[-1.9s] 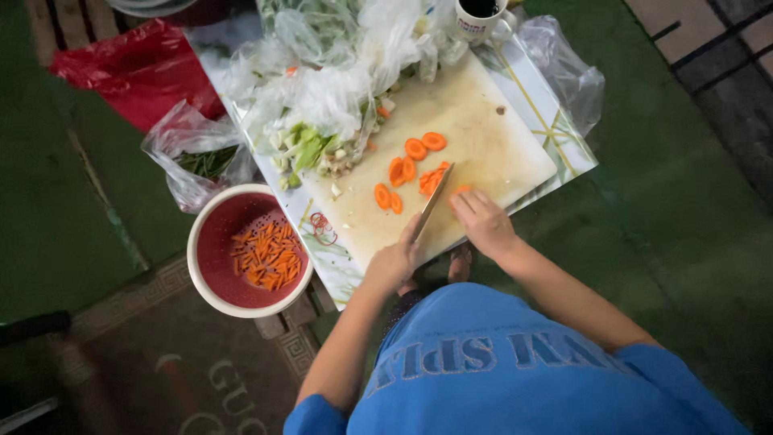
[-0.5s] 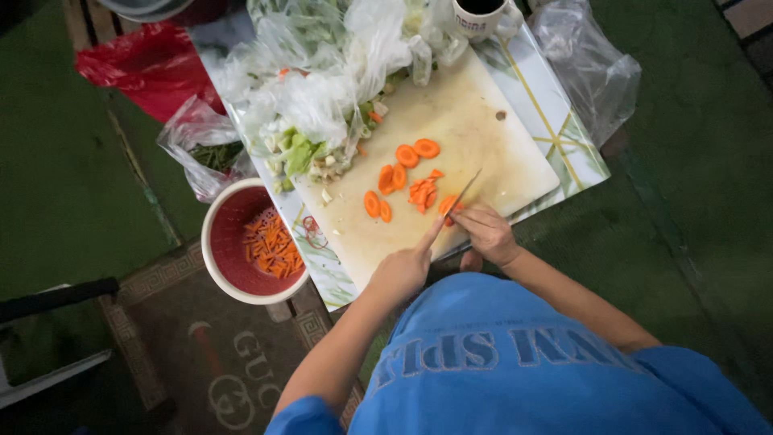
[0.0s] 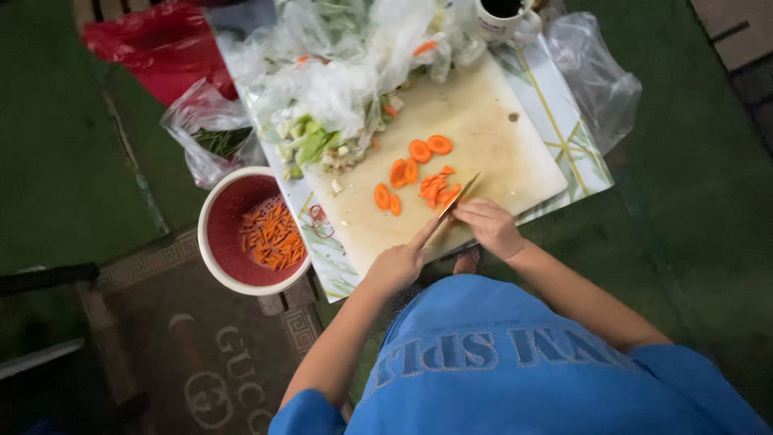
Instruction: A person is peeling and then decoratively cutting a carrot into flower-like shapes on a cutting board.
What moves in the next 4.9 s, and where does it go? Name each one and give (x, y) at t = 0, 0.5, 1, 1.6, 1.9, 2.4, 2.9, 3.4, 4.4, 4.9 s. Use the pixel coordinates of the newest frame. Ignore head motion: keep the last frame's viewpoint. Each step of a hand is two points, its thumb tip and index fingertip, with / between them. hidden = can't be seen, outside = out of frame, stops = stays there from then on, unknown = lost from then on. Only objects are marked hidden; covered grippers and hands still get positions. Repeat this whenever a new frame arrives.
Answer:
kitchen knife with wooden handle: (444, 211) (389, 252) (359, 268) (421, 226) (416, 219) (435, 230) (443, 226) (450, 214) (406, 265) (419, 217)
left hand: (425, 252)/(437, 219) (374, 295)/(381, 257) (336, 309)/(348, 279) (408, 248)/(418, 221) (407, 249)/(410, 224) (411, 271)/(427, 239) (421, 265)/(436, 233) (434, 248)/(444, 220) (387, 292)/(406, 265) (406, 249)/(415, 219)
right hand: (463, 211)/(451, 213) (443, 212)/(422, 203) (425, 155)/(424, 130) (449, 152)/(436, 132) (460, 213)/(428, 213) (457, 226)/(443, 219) (461, 227)/(448, 222) (459, 228)/(449, 225) (408, 172)/(405, 154) (472, 203)/(471, 195)

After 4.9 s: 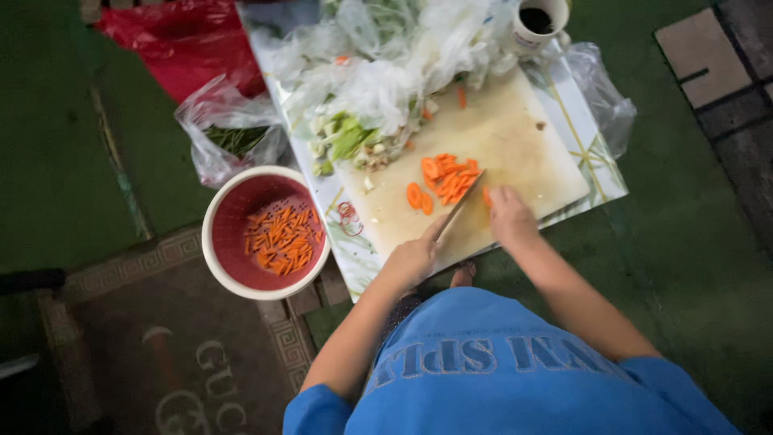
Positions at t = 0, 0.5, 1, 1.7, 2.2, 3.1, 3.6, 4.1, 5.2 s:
kitchen knife with wooden handle: (451, 215) (462, 215) (460, 216) (468, 223) (481, 221) (455, 202) (393, 220) (390, 220) (471, 217)
left hand: (438, 245)/(446, 217) (453, 249)/(456, 219) (453, 252)/(452, 222) (463, 257)/(468, 225) (467, 262)/(472, 232) (450, 238)/(448, 203) (394, 264)/(384, 232) (389, 261)/(380, 227) (454, 251)/(462, 224)
right hand: (493, 207)/(492, 199) (474, 214)/(476, 196) (497, 187)/(494, 174) (492, 220)/(487, 216) (497, 217)/(487, 212) (476, 209)/(471, 209) (461, 108)/(464, 92) (432, 175)/(429, 162) (479, 223)/(474, 219)

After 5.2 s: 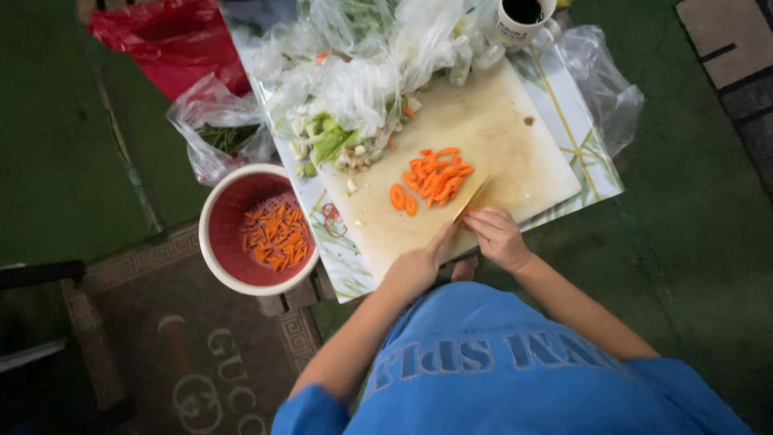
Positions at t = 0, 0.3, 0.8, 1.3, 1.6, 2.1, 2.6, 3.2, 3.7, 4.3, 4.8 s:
kitchen knife with wooden handle: (458, 217) (464, 221) (470, 208) (389, 197) (403, 206) (453, 216) (491, 201) (488, 206) (386, 191) (368, 212) (368, 215)
oval carrot slice: (397, 196) (397, 196) (397, 196) (411, 188) (443, 192) (486, 210) (492, 208) hidden hidden hidden hidden
left hand: (441, 252)/(450, 225) (443, 261)/(456, 229) (458, 239)/(464, 209) (388, 244)/(380, 205) (399, 249)/(394, 215) (445, 252)/(449, 229) (474, 237)/(483, 208) (472, 241)/(480, 213) (388, 237)/(377, 201) (366, 257)/(358, 222) (367, 258)/(360, 222)
right hand: (468, 223)/(462, 219) (473, 225)/(466, 221) (471, 224)/(466, 223) (396, 203)/(400, 195) (443, 192)/(436, 182) (483, 222)/(476, 216) (490, 227)/(483, 221) (487, 225)/(479, 222) (407, 181)/(403, 174) (416, 210)/(411, 208) (416, 209)/(419, 201)

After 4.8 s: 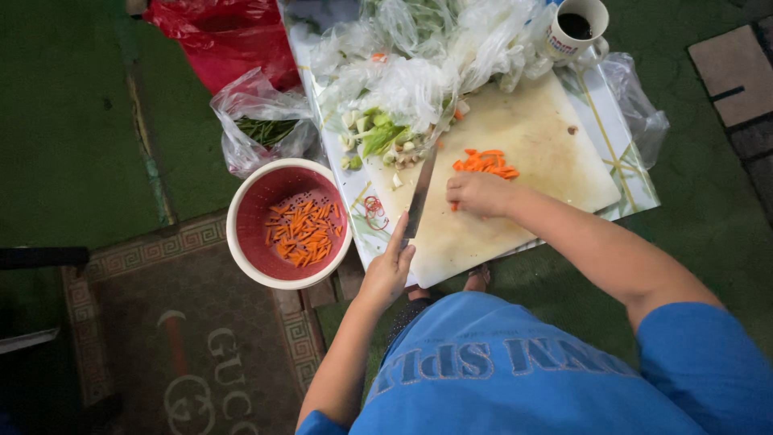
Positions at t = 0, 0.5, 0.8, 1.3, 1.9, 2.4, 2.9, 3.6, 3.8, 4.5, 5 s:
kitchen knife with wooden handle: (418, 205) (494, 233) (492, 211) (505, 213) (524, 200) (452, 201) (429, 235) (486, 238) (501, 235) (279, 257) (255, 269)
pile of cut carrot pieces: (487, 169) (485, 179) (481, 177) (481, 178) (481, 178) (478, 183) (472, 193) (476, 186) (492, 183) (290, 232) (300, 231)
oval carrot slice: (455, 203) (538, 173) (502, 210) (515, 208) hidden hidden hidden hidden hidden hidden hidden
left hand: (414, 248)/(408, 213) (484, 258)/(487, 242) (475, 243)/(479, 214) (482, 247)/(489, 218) (496, 232)/(506, 208) (429, 245)/(441, 217) (420, 267)/(415, 244) (498, 258)/(477, 235) (509, 257)/(493, 231) (313, 292)/(298, 269) (283, 291)/(271, 275)
right hand: (451, 210)/(455, 202) (528, 177)/(536, 168) (500, 210)/(505, 206) (510, 219)/(499, 216) (510, 219)/(505, 219) (475, 193)/(485, 165) (464, 189)/(459, 167) (464, 191)/(463, 178) (487, 186)/(485, 174) (299, 208)/(297, 200) (306, 170)/(309, 183)

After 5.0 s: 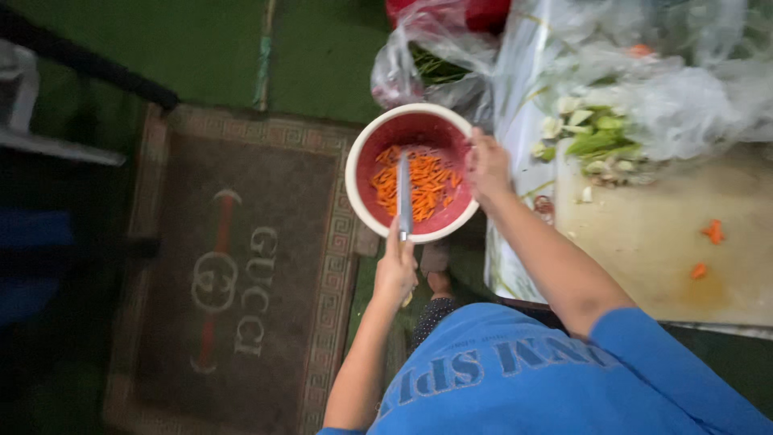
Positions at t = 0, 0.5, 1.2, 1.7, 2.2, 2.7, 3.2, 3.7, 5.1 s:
kitchen knife with wooden handle: (405, 211) (454, 209) (536, 262) (453, 228) (392, 208) (614, 246) (665, 224) (665, 224) (648, 219)
peeled carrot: (640, 51) (640, 51) (640, 51) (640, 51) (640, 51) (640, 51) (640, 51) (614, 68) (756, 274)
crumpled clear plastic bag: (688, 112) (688, 112) (688, 112) (688, 112) (688, 112) (701, 131) (659, 122) (647, 135) (700, 137)
left hand: (409, 242)/(397, 219) (446, 241)/(426, 213) (519, 296)/(496, 266) (447, 264)/(427, 238) (394, 243)/(375, 217) (561, 273)/(583, 251) (602, 139)/(609, 129) (595, 80)/(596, 56) (613, 243)/(627, 228)
right hand: (476, 129)/(469, 142) (754, 251)/(758, 236) (646, 291)/(656, 290) (570, 206)/(574, 224) (626, 116)/(636, 103) (720, 141)/(731, 123) (669, 128)/(671, 129) (654, 147)/(644, 138) (702, 302)/(698, 253)

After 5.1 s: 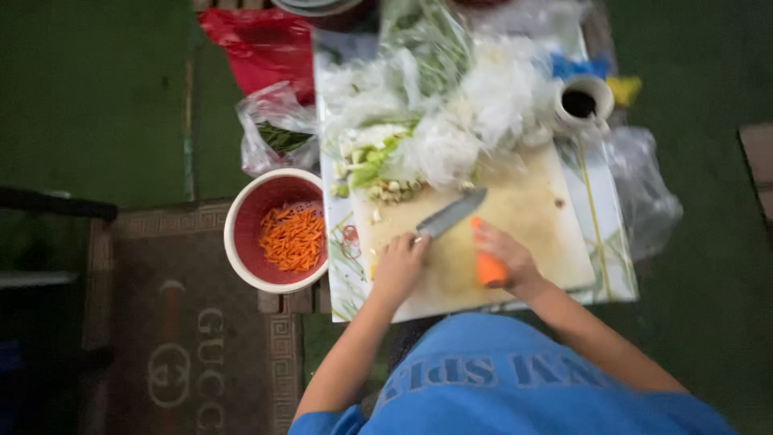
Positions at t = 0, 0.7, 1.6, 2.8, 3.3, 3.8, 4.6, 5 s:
kitchen knife with wooden handle: (432, 227) (432, 256) (453, 259) (442, 269) (439, 281) (445, 279) stops
peeled carrot: (488, 255) (454, 276) (454, 281) (458, 282) (459, 284) (461, 284) (463, 277) (464, 277)
left hand: (420, 254)/(427, 238) (409, 288)/(426, 257) (429, 318)/(444, 265) (419, 298)/(438, 268) (416, 327)/(430, 288) (421, 329)/(436, 285) (403, 324)/(429, 292) (412, 321)/(434, 289)
right hand: (478, 288)/(473, 246) (424, 315)/(458, 253) (439, 316)/(453, 263) (443, 303)/(456, 269) (448, 298)/(457, 273) (453, 292)/(459, 275) (455, 287)/(458, 276) (459, 285)/(463, 275)

